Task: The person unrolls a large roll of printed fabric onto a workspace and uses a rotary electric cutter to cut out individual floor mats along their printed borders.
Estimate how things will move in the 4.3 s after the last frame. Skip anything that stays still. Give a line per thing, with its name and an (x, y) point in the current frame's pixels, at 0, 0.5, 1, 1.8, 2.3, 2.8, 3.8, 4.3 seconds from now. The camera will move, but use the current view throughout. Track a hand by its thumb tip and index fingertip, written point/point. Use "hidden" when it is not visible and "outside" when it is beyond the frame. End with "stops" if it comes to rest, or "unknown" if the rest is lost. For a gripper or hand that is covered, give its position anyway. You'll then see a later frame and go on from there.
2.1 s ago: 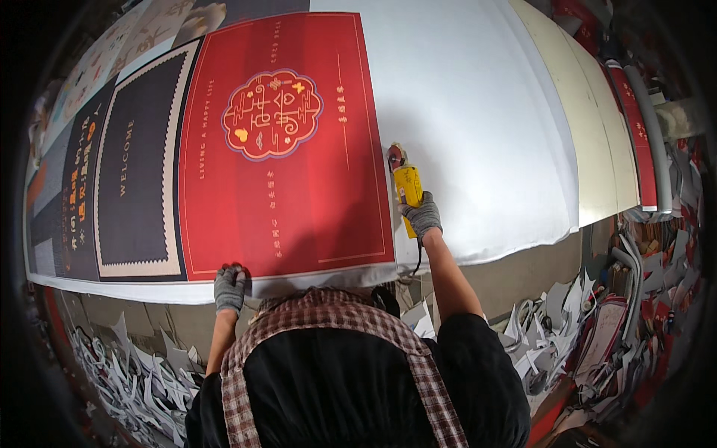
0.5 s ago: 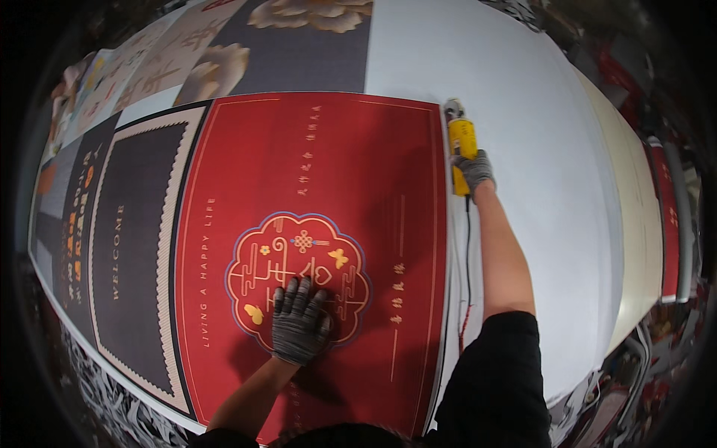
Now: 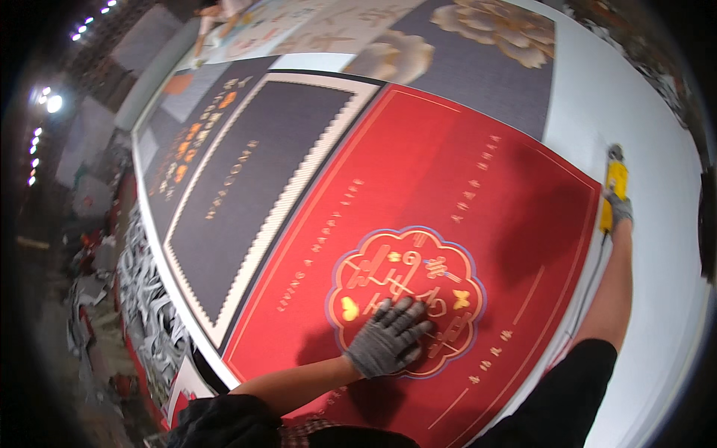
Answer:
yellow rotary electric cutter: (615, 183) (589, 285) (640, 390) (644, 192) (632, 189) (630, 186) (596, 156) (574, 139)
left hand: (415, 348)/(424, 323) (416, 345)/(424, 319) (424, 342)/(433, 317) (512, 342)/(524, 327) stops
right hand: (602, 188)/(607, 194) (585, 294)/(584, 280) (614, 420)/(631, 390) (662, 221)/(656, 184) (649, 216)/(643, 182) (648, 210)/(640, 179) (614, 182)/(607, 152) (590, 165)/(584, 134)

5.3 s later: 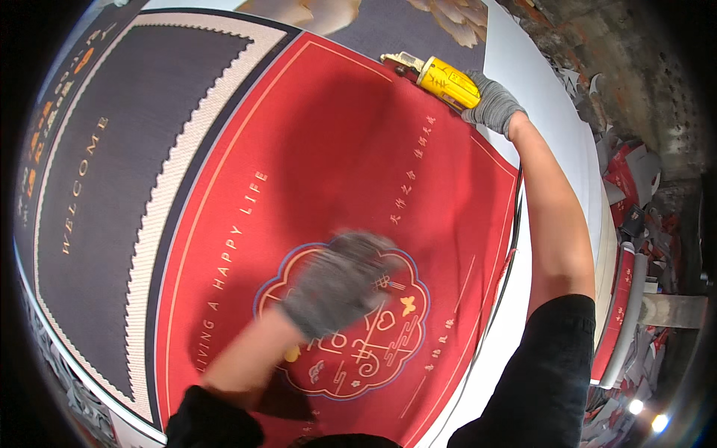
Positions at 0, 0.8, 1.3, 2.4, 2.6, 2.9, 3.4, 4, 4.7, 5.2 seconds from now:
yellow rotary electric cutter: (445, 83) (355, 33) (308, 17) (260, 4) (262, 5) (269, 7) (266, 4) (268, 5) outside outside
left hand: (386, 294)/(396, 261) (291, 220)/(292, 195) (298, 229)/(299, 203) (133, 159)/(139, 138) (133, 161)/(139, 141) (134, 163)/(139, 142) stops
right hand: (467, 116)/(464, 76) (377, 58)/(377, 21) (325, 36)/(328, 4) (270, 19)/outside (274, 20)/outside (283, 23)/outside (278, 19)/outside (280, 18)/outside (250, 10)/outside (224, 9)/outside

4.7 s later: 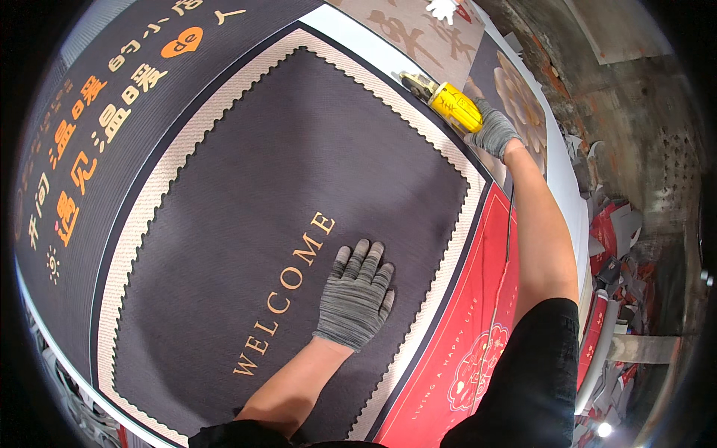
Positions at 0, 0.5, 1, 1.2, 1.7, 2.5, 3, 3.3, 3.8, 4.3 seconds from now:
yellow rotary electric cutter: (453, 106) (417, 69) (369, 35) (357, 28) (352, 26) (500, 179) (490, 222) (493, 224) (550, 235) (480, 181)
printed floor mat fabric sheet: (280, 269) (280, 269) (280, 269) (280, 269) (280, 269) (280, 269) (275, 254) (274, 252) (301, 276) (312, 285)
left hand: (391, 291)/(387, 265) (394, 291)/(390, 266) (401, 296)/(394, 271) (404, 298)/(397, 274) (404, 298)/(398, 274) (374, 273)/(377, 248) (423, 127)/(429, 104) (426, 123)/(422, 107) (380, 156)/(386, 149) (392, 161)/(400, 156)
right hand: (469, 137)/(473, 95) (429, 100)/(432, 64) (385, 63)/(389, 26) (369, 56)/(377, 16) (362, 54)/(374, 13) (488, 190)/(491, 175) (492, 232)/(479, 214) (493, 235)/(479, 218) (555, 251)/(533, 230) (478, 179)/(475, 185)

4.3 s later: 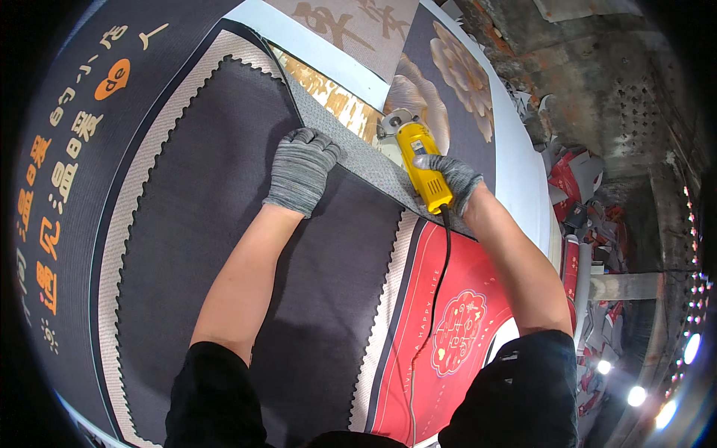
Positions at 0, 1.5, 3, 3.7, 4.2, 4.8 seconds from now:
yellow rotary electric cutter: (420, 160) (407, 130) (410, 92) (529, 201) (475, 389) outside
printed floor mat fabric sheet: (280, 286) (287, 286) (251, 276) (227, 223) stops
left hand: (330, 156)/(337, 149) (335, 155)/(339, 146) (346, 157)/(351, 142) (323, 196)/(323, 161) (224, 443)/(201, 429) (237, 445)/(219, 434)
right hand: (418, 160)/(416, 164) (396, 124)/(403, 119) (400, 86)/(409, 81) (539, 213)/(516, 198) (478, 402)/(467, 385) outside

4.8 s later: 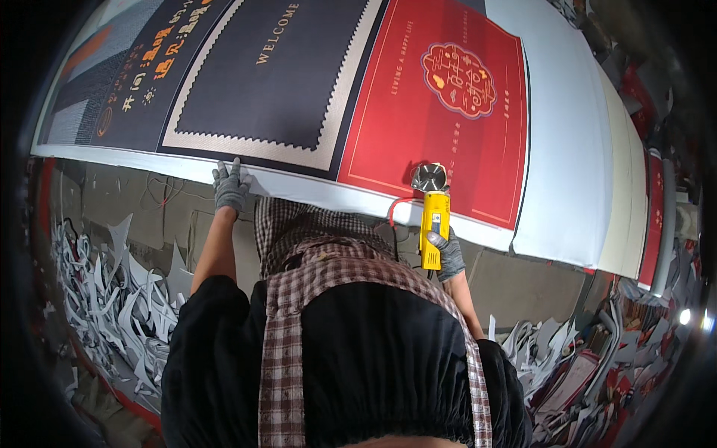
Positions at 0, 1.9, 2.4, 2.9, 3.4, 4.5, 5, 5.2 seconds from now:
yellow rotary electric cutter: (435, 221) (522, 227) (512, 220) (485, 206) (454, 195) (328, 159) (266, 145) (244, 144)
left hand: (248, 180)/(236, 160) (358, 353)/(341, 347) (417, 345)/(399, 344) (428, 354)/(411, 357) (389, 356)/(373, 359) (294, 326)/(279, 327) (283, 328)/(275, 331) (268, 327)/(263, 329)
right hand: (431, 234)/(433, 220) (530, 243)/(532, 219) (524, 236)/(520, 210) (498, 223)/(493, 198) (468, 214)/(463, 182) (343, 178)/(338, 150) (283, 161)/(274, 137) (258, 159)/(253, 135)

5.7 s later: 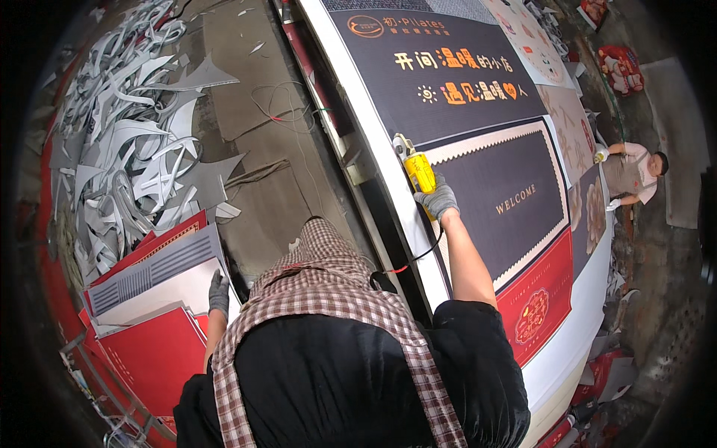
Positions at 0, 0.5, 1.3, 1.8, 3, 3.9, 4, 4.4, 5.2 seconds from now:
yellow rotary electric cutter: (418, 171) (388, 118) (356, 47) (335, 8) outside outside outside outside outside
left hand: (222, 278)/(216, 271) (214, 237)/(210, 233) (202, 196)/(199, 195) (171, 127)/(171, 130) (176, 73)/(175, 77) (186, 2)/(185, 6) outside/(188, 2) (187, 4)/(185, 8) outside
right hand: (415, 194)/(431, 175) (386, 139)/(400, 123) (349, 60)/(362, 51) (333, 19)/(344, 11) outside outside outside outside outside

